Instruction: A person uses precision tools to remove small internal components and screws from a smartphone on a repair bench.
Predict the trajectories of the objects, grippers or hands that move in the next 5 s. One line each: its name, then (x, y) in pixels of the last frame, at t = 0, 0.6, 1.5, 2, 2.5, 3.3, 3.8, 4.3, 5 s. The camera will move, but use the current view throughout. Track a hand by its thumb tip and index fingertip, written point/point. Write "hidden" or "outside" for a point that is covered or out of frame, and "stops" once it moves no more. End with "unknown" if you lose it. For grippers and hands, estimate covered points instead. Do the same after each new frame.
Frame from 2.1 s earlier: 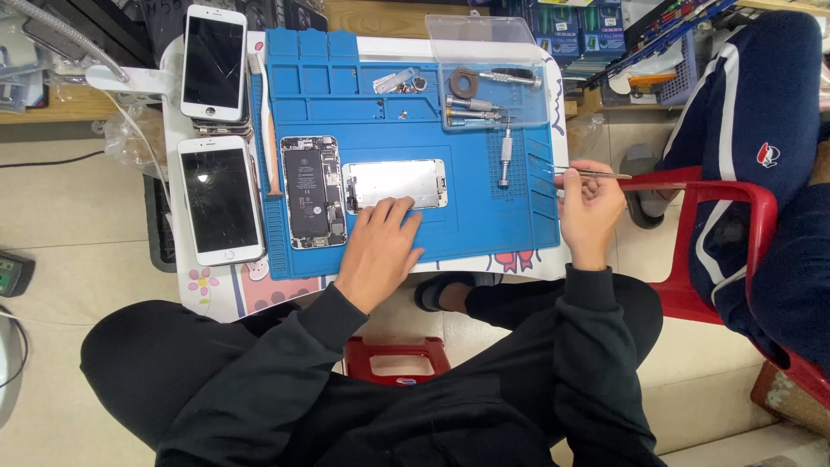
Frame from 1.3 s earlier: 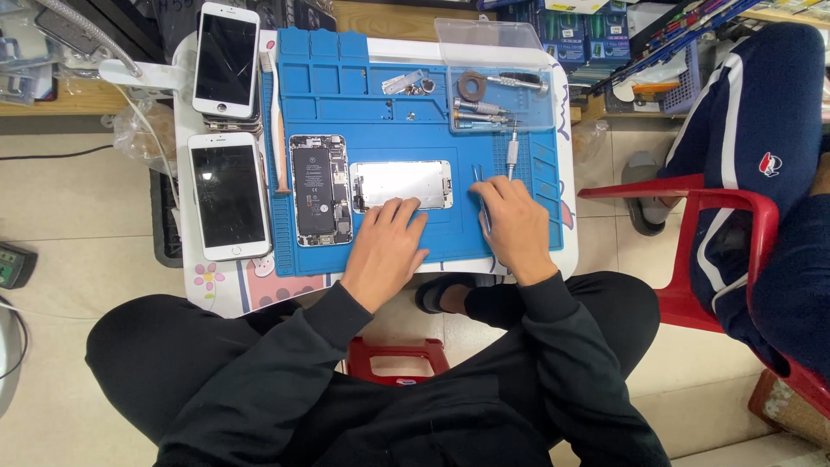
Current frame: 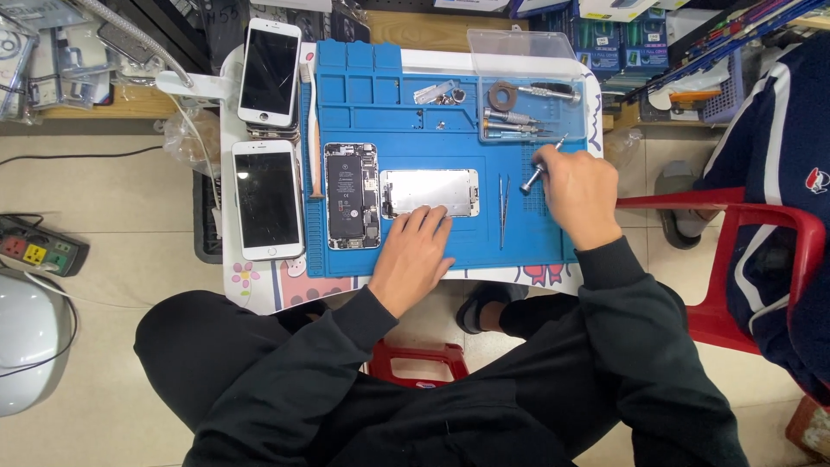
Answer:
silver precision screwdriver: (537, 173) (520, 169) (497, 181) (497, 182) (498, 186) stops
right hand: (550, 176)/(543, 164) (512, 178)/(519, 166) (489, 188)/(496, 162) (488, 187)/(495, 159) (489, 187)/(491, 172) (483, 188)/(491, 179) (500, 183)/(494, 172) (500, 185)/(496, 175) (500, 185)/(493, 179)

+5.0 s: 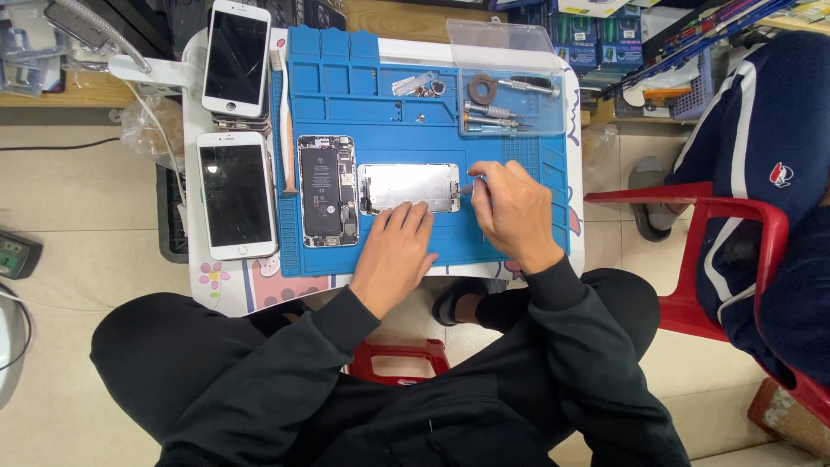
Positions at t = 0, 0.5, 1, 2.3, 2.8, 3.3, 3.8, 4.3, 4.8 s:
silver precision screwdriver: (473, 185) (473, 187) (477, 186) (488, 185) (481, 192) (526, 163) (536, 152) (531, 155) (528, 159)
left hand: (434, 256)/(428, 217) (433, 256)/(429, 216) (432, 256)/(429, 216) (431, 212)/(430, 206) (433, 212)/(433, 208) (433, 210)/(437, 207) (434, 213)/(437, 210) stops
right hand: (479, 180)/(473, 173) (483, 182)/(474, 172) (470, 192)/(471, 169) (471, 194)/(494, 165) (464, 198)/(483, 173) (517, 159)/(530, 154) (532, 156)/(542, 147) (522, 158)/(541, 144) (480, 196)/(488, 180)

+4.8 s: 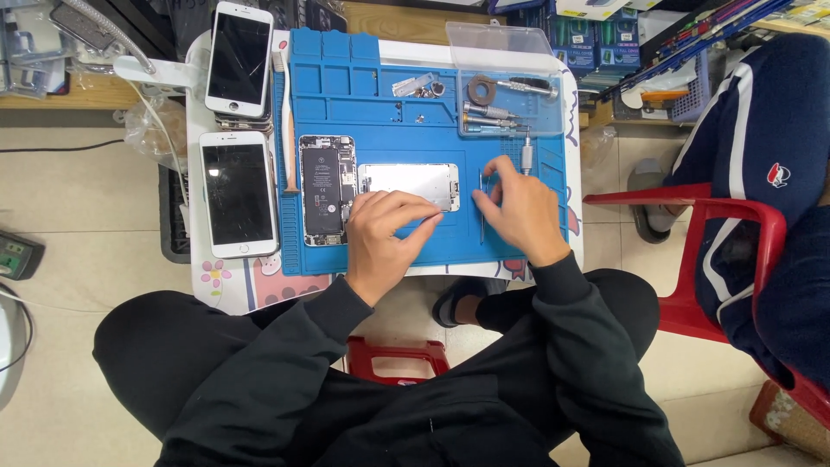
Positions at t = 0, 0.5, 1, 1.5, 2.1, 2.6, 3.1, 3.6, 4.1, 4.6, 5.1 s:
metal tweezers: (482, 208) (480, 197) (488, 195) (511, 203) (487, 207) (480, 205) (480, 200) (535, 186) (618, 201) (607, 194) (611, 195)
left hand: (434, 215)/(439, 213) (432, 213)/(432, 211) (432, 211)/(432, 211) (432, 211)/(433, 210) (432, 213)/(434, 210) (435, 217)/(439, 215) (435, 217)/(438, 212) (428, 222)/(427, 210) (404, 221)/(399, 175) (403, 217)/(398, 179) (394, 215)/(401, 180)
right hand: (479, 196)/(486, 180) (490, 182)/(477, 185) (496, 187)/(485, 176) (491, 199)/(490, 192) (466, 212)/(464, 214) (469, 203)/(463, 212) (472, 199)/(466, 211) (524, 173)/(515, 186) (589, 185)/(582, 192) (582, 180)/(577, 188) (587, 177)/(578, 185)

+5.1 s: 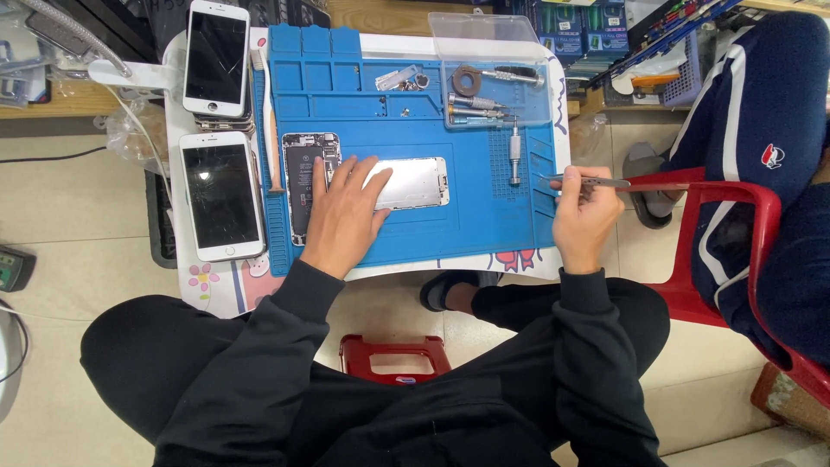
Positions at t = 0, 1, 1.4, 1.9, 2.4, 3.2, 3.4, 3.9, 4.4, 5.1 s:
metal tweezers: (590, 182) (487, 188) (487, 186) (507, 184) (607, 193) (549, 187) (497, 184) (483, 180) stops
small metal bracket: hidden (442, 186) (442, 186) (452, 183) (562, 206) (552, 204) (549, 204) (542, 203) stops
right hand: (575, 165)/(566, 174) (471, 177)/(462, 189) (472, 177)/(462, 189) (490, 174)/(480, 183) (588, 184)/(582, 194) (528, 176)/(521, 180) (477, 174)/(475, 170) (460, 172)/(458, 167) stops

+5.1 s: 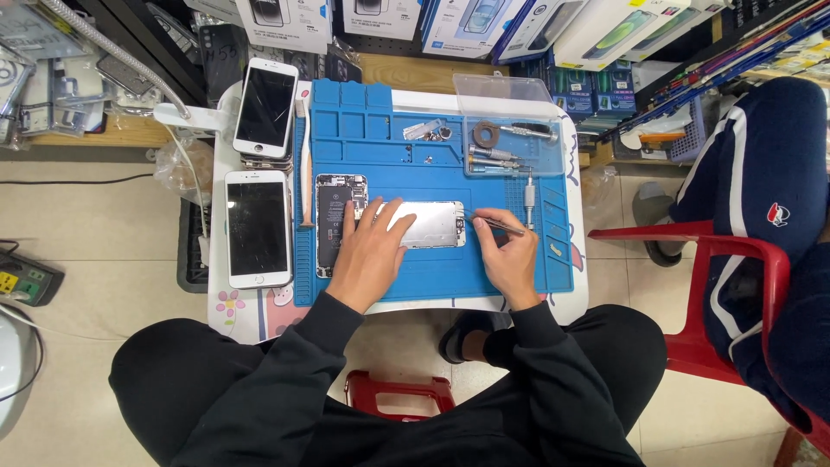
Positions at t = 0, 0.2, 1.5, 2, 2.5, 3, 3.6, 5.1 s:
metal tweezers: (499, 226) (498, 225) (504, 223) (506, 225) (515, 218) (501, 198) (493, 206) (493, 206)
left hand: (399, 248)/(411, 220) (400, 248)/(411, 218) (400, 251)/(414, 211) (403, 249)/(414, 209) (407, 234)/(402, 191) (406, 244)/(413, 204) (403, 250)/(411, 214) (387, 278)/(395, 232)
right hand: (479, 218)/(475, 214) (479, 218)/(474, 214) (482, 216)/(478, 211) (481, 216)/(477, 211) (510, 206)/(500, 202) (489, 225)/(487, 210) (480, 222)/(473, 212) (446, 253)/(442, 207)

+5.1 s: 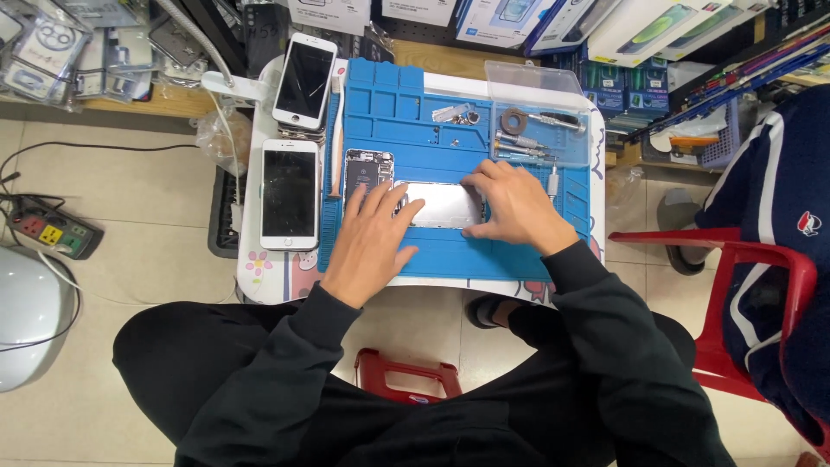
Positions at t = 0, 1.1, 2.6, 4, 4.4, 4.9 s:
phone screen assembly with metal backplate: (438, 205) (443, 202) (393, 85) stops
open phone body with battery: (366, 182) (366, 182) (366, 182) (371, 200) (390, 205) (451, 212)
left hand: (409, 248)/(420, 204) (429, 246)/(431, 205) (445, 269)/(441, 226) (488, 266)/(470, 271) (494, 271)/(490, 263) (473, 275)/(475, 243)
right hand: (467, 231)/(467, 186) (468, 231)/(458, 182) (414, 121)/(408, 41) (381, 268)/(365, 173) (410, 259)/(384, 188) (460, 283)/(449, 206)

